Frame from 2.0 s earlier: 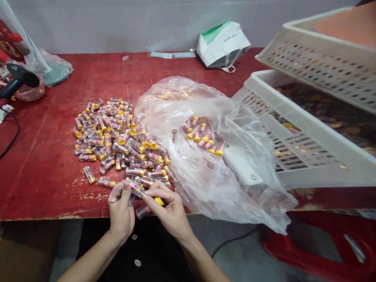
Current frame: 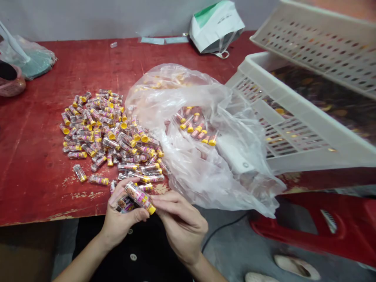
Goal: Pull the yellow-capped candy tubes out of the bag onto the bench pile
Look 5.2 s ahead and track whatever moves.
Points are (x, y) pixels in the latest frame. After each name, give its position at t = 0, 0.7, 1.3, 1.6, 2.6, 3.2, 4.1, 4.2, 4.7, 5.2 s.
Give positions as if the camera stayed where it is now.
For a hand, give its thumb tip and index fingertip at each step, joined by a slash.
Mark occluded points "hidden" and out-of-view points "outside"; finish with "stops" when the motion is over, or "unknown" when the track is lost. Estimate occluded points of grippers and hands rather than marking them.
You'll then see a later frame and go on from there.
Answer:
bunch of small printed packets: (124, 204) (124, 188) (117, 184) (122, 183) hidden (112, 187) (108, 185) (109, 185) (114, 186) (122, 183)
yellow-capped candy tube: (140, 197) (138, 138) hidden hidden hidden hidden hidden hidden hidden hidden
yellow-capped candy tube: hidden hidden (180, 111) (142, 171) (139, 175) (139, 183) (149, 189) (150, 190) (146, 187) (142, 189)
left hand: (146, 211)/(136, 180) (126, 176)/(126, 166) (123, 169)/(126, 166) (123, 166)/(127, 163) unknown
right hand: (155, 205)/(153, 204) (145, 145)/(141, 144) (181, 107)/(185, 105) (136, 172)/(139, 164) (138, 183)/(136, 165) (132, 183)/(133, 186) (143, 190)/(140, 170) (141, 191)/(142, 172) (150, 194)/(147, 176) (155, 199)/(147, 188)

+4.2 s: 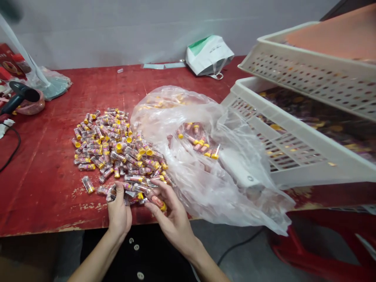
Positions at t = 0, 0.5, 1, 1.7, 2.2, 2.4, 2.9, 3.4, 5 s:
bunch of small printed packets: (117, 195) (123, 195) (131, 194) (128, 185) (121, 190) (128, 187) (118, 194) (123, 196) (116, 186)
yellow-capped candy tube: (156, 201) (153, 197) (149, 199) (143, 171) hidden hidden hidden hidden hidden
yellow-capped candy tube: hidden hidden hidden hidden (187, 127) (163, 164) (151, 185) (146, 193) hidden
left hand: (119, 181)/(122, 181) (138, 188)/(134, 183) (151, 197)/(144, 191) (137, 179)/(136, 174) (129, 178)/(126, 175) (128, 174)/(130, 171) (123, 175)/(120, 174) (131, 183)/(128, 175) (130, 173)/(126, 173)
right hand: (148, 202)/(149, 183) (157, 204)/(154, 186) (161, 210)/(154, 197) (152, 176)/(147, 172) (183, 127)/(186, 125) (158, 158)/(160, 158) (147, 188)/(142, 175) (159, 203)/(150, 185) (177, 125)/(182, 121)

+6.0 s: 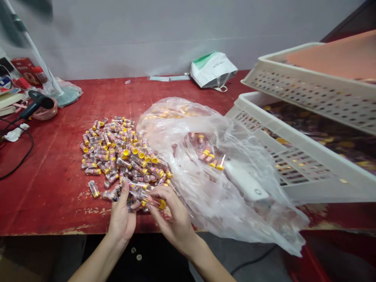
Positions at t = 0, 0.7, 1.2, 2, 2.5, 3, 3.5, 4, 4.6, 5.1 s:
bunch of small printed packets: (122, 196) (128, 196) (130, 197) (129, 194) (119, 191) (126, 192) (128, 197) (130, 199) stops
yellow-capped candy tube: (152, 200) (147, 197) (143, 190) (143, 185) hidden hidden hidden hidden hidden hidden
yellow-capped candy tube: hidden hidden hidden hidden hidden (205, 146) (147, 187) (164, 189) (167, 202) (165, 199)
left hand: (129, 180)/(130, 183) (144, 191)/(141, 199) (148, 193)/(145, 196) (144, 187)/(135, 172) (129, 181)/(125, 174) (131, 183)/(130, 180) (135, 183)/(130, 179) (133, 182)/(134, 181) (142, 187)/(135, 183) (139, 187)/(135, 185)
right hand: (151, 205)/(149, 197) (156, 207)/(148, 192) (155, 200)/(151, 193) (153, 198)/(148, 190) (146, 145)/(140, 138) (191, 143)/(196, 136) (143, 184)/(145, 192) (163, 190)/(165, 179) (170, 207)/(171, 196) (174, 201)/(170, 192)

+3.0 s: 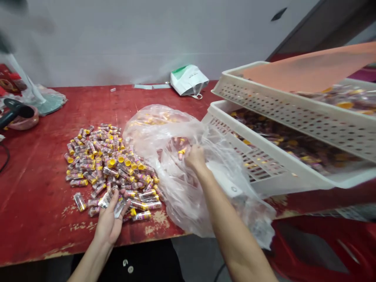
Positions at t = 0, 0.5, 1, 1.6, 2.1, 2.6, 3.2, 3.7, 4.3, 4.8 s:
bunch of small printed packets: (114, 204) (115, 209) (117, 211) (116, 209) (119, 210) (119, 211) (117, 212) stops
yellow-capped candy tube: (187, 152) (134, 197) (150, 198) (153, 212) (152, 208) (150, 219) (147, 214) (150, 213) (150, 217) (150, 212)
left hand: (119, 193)/(119, 190) (123, 194)/(118, 189) (121, 193)/(122, 192) (128, 198)/(122, 194) (127, 198)/(123, 195) (124, 196)/(121, 192) (124, 196)/(125, 200) (123, 197)/(121, 195) (123, 199)/(121, 197) (126, 201)/(123, 201)
right hand: (174, 149)/(179, 143) (130, 194)/(133, 203) (149, 199)/(150, 188) (156, 217)/(156, 206) (161, 209)/(157, 200) (158, 214)/(152, 207) (157, 214)/(154, 207) (158, 210)/(154, 203) (159, 214)/(156, 207) (159, 213)/(157, 205)

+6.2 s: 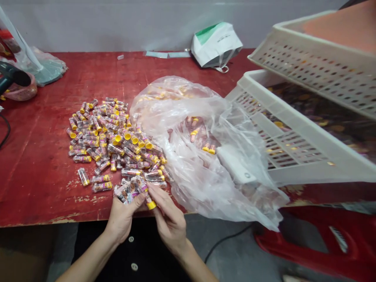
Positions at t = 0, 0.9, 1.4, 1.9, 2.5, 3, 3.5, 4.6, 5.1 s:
bunch of small printed packets: (126, 191) (120, 192) (122, 186) (116, 190) (122, 193) (114, 189) (117, 191) (111, 185) (112, 186)
yellow-capped candy tube: hidden hidden (196, 126) (133, 180) (153, 193) (137, 202) (132, 184) hidden hidden
yellow-capped candy tube: hidden hidden hidden hidden hidden hidden hidden (201, 128) (139, 192)
left hand: (146, 193)/(140, 182) (127, 181)/(127, 177) (130, 175)/(125, 173) (120, 172)/(118, 171) (126, 177)/(127, 175) (126, 181)/(124, 181) (134, 184)/(130, 181) (116, 171)/(112, 168) (117, 171)/(115, 170)
right hand: (153, 207)/(149, 192) (138, 135)/(130, 131) (189, 126)/(191, 123) (131, 175)/(131, 181) (152, 197)/(155, 187) (152, 209)/(142, 195) (144, 191)/(140, 188) (192, 124)/(191, 120) (142, 195)/(138, 185)

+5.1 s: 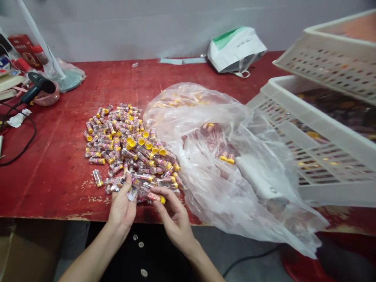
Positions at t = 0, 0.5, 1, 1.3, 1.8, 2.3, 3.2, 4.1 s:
bunch of small printed packets: (126, 188) (128, 193) (127, 192) (127, 189) (131, 194) (127, 193) (132, 197) (133, 189)
yellow-capped candy tube: (154, 197) (155, 191) (156, 197) (160, 201) (152, 196) (160, 197) (152, 194) (148, 187)
left hand: (132, 173)/(129, 172) (134, 179)/(131, 175) (128, 175)/(132, 177) (132, 179)/(131, 183) (138, 182)/(134, 183) (132, 178)/(128, 180) (140, 186)/(138, 187) (146, 183)/(138, 173)
right hand: (157, 200)/(153, 189) (144, 190)/(146, 188) (156, 200)/(153, 188) (158, 204)/(158, 194) (144, 195)/(146, 201) (161, 197)/(156, 195) unknown

